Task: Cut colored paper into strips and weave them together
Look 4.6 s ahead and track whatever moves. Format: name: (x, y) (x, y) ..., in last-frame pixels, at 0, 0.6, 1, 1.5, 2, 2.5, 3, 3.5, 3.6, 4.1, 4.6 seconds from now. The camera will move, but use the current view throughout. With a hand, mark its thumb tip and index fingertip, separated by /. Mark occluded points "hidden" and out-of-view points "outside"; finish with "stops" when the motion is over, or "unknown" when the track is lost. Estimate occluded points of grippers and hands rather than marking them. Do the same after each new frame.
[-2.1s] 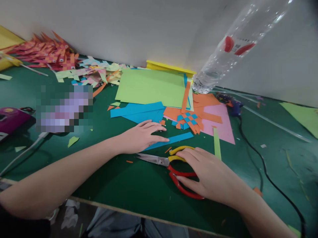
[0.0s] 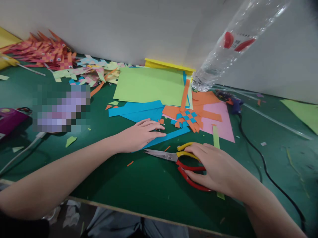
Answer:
scissors with red and yellow handles: (177, 158) (174, 158) (167, 156) (169, 156) (164, 157) (163, 158) (172, 161) (211, 118) (210, 119) (213, 120) (213, 120)
left hand: (151, 137)/(165, 137) (153, 138)/(165, 137) (156, 140)/(166, 136) (156, 141)/(165, 136) (156, 141)/(165, 136) (157, 142)/(165, 137) (155, 130)/(163, 128) (159, 146)/(162, 135) (159, 149)/(161, 136) (157, 140)/(158, 138) (156, 137)/(156, 138)
right hand: (186, 168)/(182, 154) (181, 168)/(178, 154) (176, 168)/(172, 154) (177, 167)/(173, 152) (172, 168)/(168, 151) (171, 170)/(166, 153) (182, 168)/(176, 153) (211, 128)/(218, 121) (211, 128)/(217, 122) (212, 127)/(220, 122) (213, 127)/(220, 122)

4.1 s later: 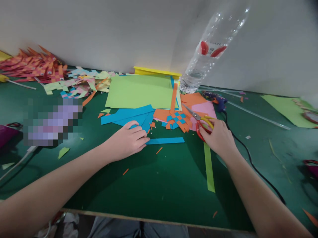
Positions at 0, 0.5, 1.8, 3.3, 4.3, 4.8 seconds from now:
blue paper strip: (154, 141) (155, 143) (154, 148) stops
wide blue paper strip: (127, 114) (127, 114) (127, 114) (125, 113) (118, 114) (117, 115)
left hand: (146, 143)/(148, 141) (145, 140)/(147, 141) (139, 132)/(141, 136) (123, 115)/(126, 108) (142, 130)/(140, 122) (140, 130)/(140, 123)
right hand: (199, 126)/(205, 120) (199, 126)/(206, 121) (207, 127)/(208, 117) (214, 127)/(209, 130) (214, 127)/(209, 131) (211, 127)/(206, 131)

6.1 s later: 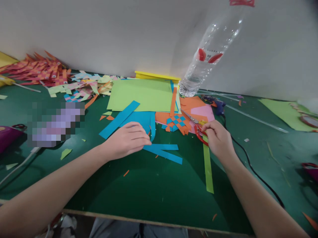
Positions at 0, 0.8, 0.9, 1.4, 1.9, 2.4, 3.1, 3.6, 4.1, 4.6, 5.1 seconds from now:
blue paper strip: (153, 149) (153, 149) (153, 149) (153, 149) (153, 149) (155, 158) (153, 150) (150, 144) (149, 146) (147, 145) (145, 145)
blue paper strip: (149, 147) (149, 147) (149, 147) (149, 147) (149, 147) (150, 153) (151, 147) (150, 142) (149, 144) (147, 142) (144, 142)
blue paper strip: (153, 132) (164, 146) (168, 147) (153, 165) (150, 164) (151, 164) (150, 156) (149, 151) (148, 149) (145, 148) (143, 147)
left hand: (146, 143)/(151, 145) (144, 146)/(149, 150) (140, 137)/(149, 139) (136, 129)/(141, 130) (136, 131)/(139, 131) (148, 162)/(153, 149) (147, 153)/(149, 146) (148, 149)/(148, 142) (149, 152)/(148, 142) (146, 140)/(146, 135) (124, 117)/(124, 110)
right hand: (208, 130)/(203, 133) (207, 130)/(201, 132) (207, 130)/(201, 132) (209, 130)/(202, 133) (209, 130)/(201, 132) (211, 130)/(204, 132) (209, 130)/(203, 132) (214, 129)/(206, 131) (211, 129)/(201, 131) (211, 128)/(202, 130) (209, 126)/(200, 127)

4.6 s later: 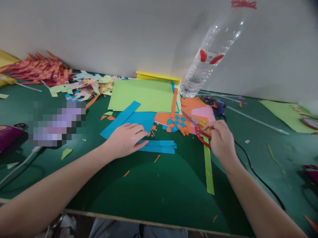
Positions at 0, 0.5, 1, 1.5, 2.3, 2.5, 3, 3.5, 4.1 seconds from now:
left hand: (147, 140)/(147, 135) (125, 117)/(125, 110) (129, 120)/(129, 112) (123, 116)/(124, 111) (150, 122)/(150, 122) (152, 119)/(154, 117) (155, 125)/(156, 123) (155, 125)/(156, 123) (155, 125)/(158, 121)
right hand: (212, 130)/(203, 131) (211, 127)/(201, 128) (211, 129)/(201, 130) (210, 130)/(200, 130) (203, 130)/(194, 132) (202, 130)/(194, 132) (207, 131)/(196, 133) stops

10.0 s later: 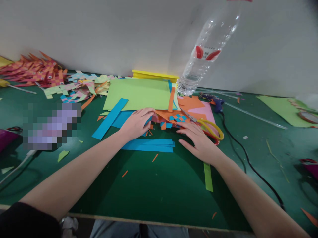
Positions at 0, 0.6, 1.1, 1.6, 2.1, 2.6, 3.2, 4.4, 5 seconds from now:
blue and orange woven paper: (177, 119) (176, 115) (176, 121) (176, 122) (176, 122) (175, 124) stops
orange paper sheet: (164, 115) (164, 113) (164, 117) (164, 118) (164, 118) (163, 121) stops
left hand: (149, 121)/(155, 115) (150, 120)/(155, 112) (150, 121)/(154, 117) (150, 123)/(155, 122) (150, 122)/(155, 122) (149, 121)/(152, 123) (154, 127)/(157, 124) stops
right hand: (180, 141)/(176, 134) (186, 136)/(180, 131) (184, 137)/(178, 132) (180, 139)/(175, 129) (179, 140)/(174, 126) (179, 140)/(174, 126) (179, 139)/(175, 126) (175, 113)/(171, 116) (169, 113)/(168, 117)

